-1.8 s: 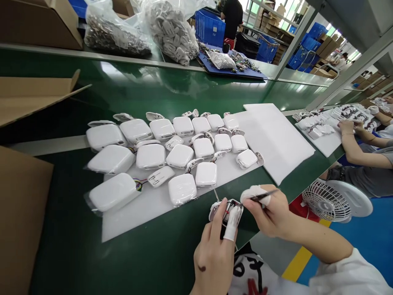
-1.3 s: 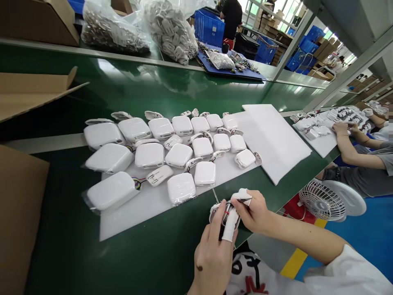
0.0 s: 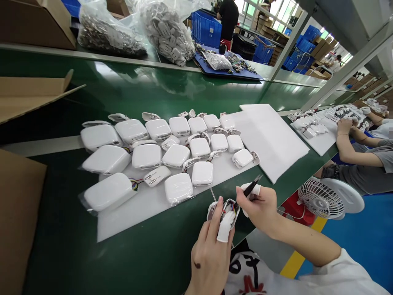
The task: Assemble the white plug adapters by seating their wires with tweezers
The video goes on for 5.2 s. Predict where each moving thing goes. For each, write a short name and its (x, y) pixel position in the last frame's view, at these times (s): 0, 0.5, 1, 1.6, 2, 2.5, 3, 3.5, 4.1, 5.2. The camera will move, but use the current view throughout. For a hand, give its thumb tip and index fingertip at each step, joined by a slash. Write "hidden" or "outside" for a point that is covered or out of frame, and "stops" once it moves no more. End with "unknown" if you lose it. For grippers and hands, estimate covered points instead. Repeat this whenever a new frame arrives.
left hand: (229, 222)/(229, 208) (229, 221)/(225, 202) (228, 222)/(230, 209) (229, 223)/(232, 210) (229, 222)/(230, 210) (229, 222)/(230, 210) (228, 222)/(230, 210) (228, 222)/(230, 209) (227, 223)/(230, 210) (227, 225)/(233, 215)
right hand: (237, 190)/(248, 205) (236, 188)/(245, 205) (234, 194)/(239, 205) (240, 197)/(239, 208) (240, 193)/(243, 208) (239, 195)/(237, 205) (238, 192)/(238, 204) (239, 194)/(242, 211) (228, 210)/(233, 217) (236, 190)/(252, 206)

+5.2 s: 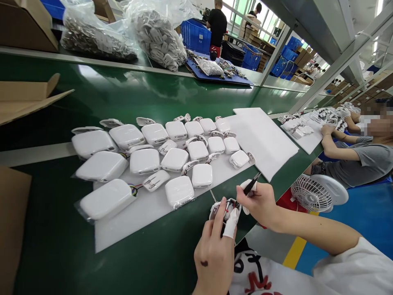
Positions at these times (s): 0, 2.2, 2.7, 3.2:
black tweezers: (249, 188) (232, 190) (236, 184) (245, 184)
right hand: (237, 188)/(252, 202) (222, 202)/(243, 201) (227, 190)/(248, 197) (240, 182)/(245, 190)

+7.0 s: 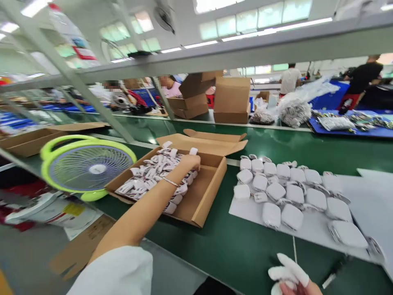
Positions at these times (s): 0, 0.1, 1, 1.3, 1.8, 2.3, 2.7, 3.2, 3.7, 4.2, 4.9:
black tweezers: (335, 273) (335, 273) (335, 273) (335, 273) (335, 273) (365, 275) (310, 239) (321, 249) (333, 264) (318, 254) (321, 254)
white plug adapter with wires: (292, 216) (292, 216) (291, 217) (292, 225) (277, 257) stops

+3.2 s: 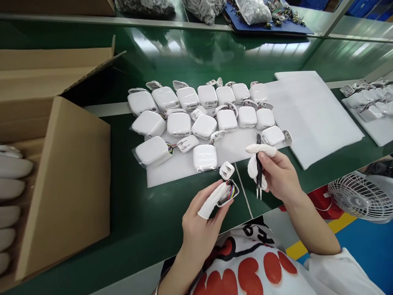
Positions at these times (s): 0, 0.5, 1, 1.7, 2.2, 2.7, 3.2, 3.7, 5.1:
black tweezers: (259, 166) (270, 172) (257, 171) (260, 169) (252, 170) (253, 173) (269, 168) (248, 178) (247, 172)
left hand: (227, 199)/(224, 186) (227, 198)/(223, 183) (227, 199)/(225, 184) (227, 199)/(225, 184) (226, 200)/(228, 186) (224, 201)/(218, 182) (225, 205)/(220, 186) (225, 204)/(218, 186) (229, 203)/(230, 193)
right hand: (259, 153)/(245, 148) (255, 171)/(253, 186) (242, 170)/(252, 186) (244, 169)/(258, 185) (238, 175)/(254, 188) (241, 175)/(249, 191) (255, 168)/(263, 186) (228, 203)/(245, 195) (228, 191)/(244, 186)

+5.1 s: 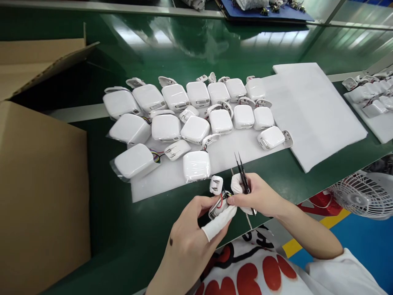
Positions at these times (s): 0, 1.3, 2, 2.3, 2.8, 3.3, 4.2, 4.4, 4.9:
black tweezers: (244, 182) (253, 176) (274, 194) (275, 207) (275, 214) (279, 215) (282, 221) (274, 219) (280, 221)
white plug adapter with wires: (221, 206) (226, 211) stops
left hand: (226, 218)/(226, 207) (225, 224)/(232, 217) (226, 222)/(235, 213) (227, 222)/(232, 216) stops
right hand: (224, 205)/(242, 198) (238, 179)/(250, 190) (248, 204)/(252, 205) (247, 207)/(253, 214) (247, 213)/(253, 219) (249, 211)/(254, 219) (254, 209)/(249, 215) (252, 210)/(248, 215) (253, 211)/(249, 218)

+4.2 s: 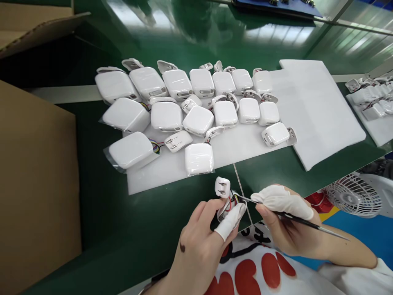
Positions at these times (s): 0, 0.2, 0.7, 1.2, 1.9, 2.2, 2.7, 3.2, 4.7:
black tweezers: (292, 217) (283, 215) (291, 218) (290, 223) (290, 230) (287, 227) (293, 230) (286, 233) (276, 187)
right hand: (261, 205)/(258, 211) (259, 206)/(256, 211) (260, 207)/(258, 214) (261, 207)/(259, 212) (258, 217)/(259, 222) (258, 212)/(259, 218) (261, 210)/(258, 214) (255, 213)/(254, 214) (254, 203)/(253, 200)

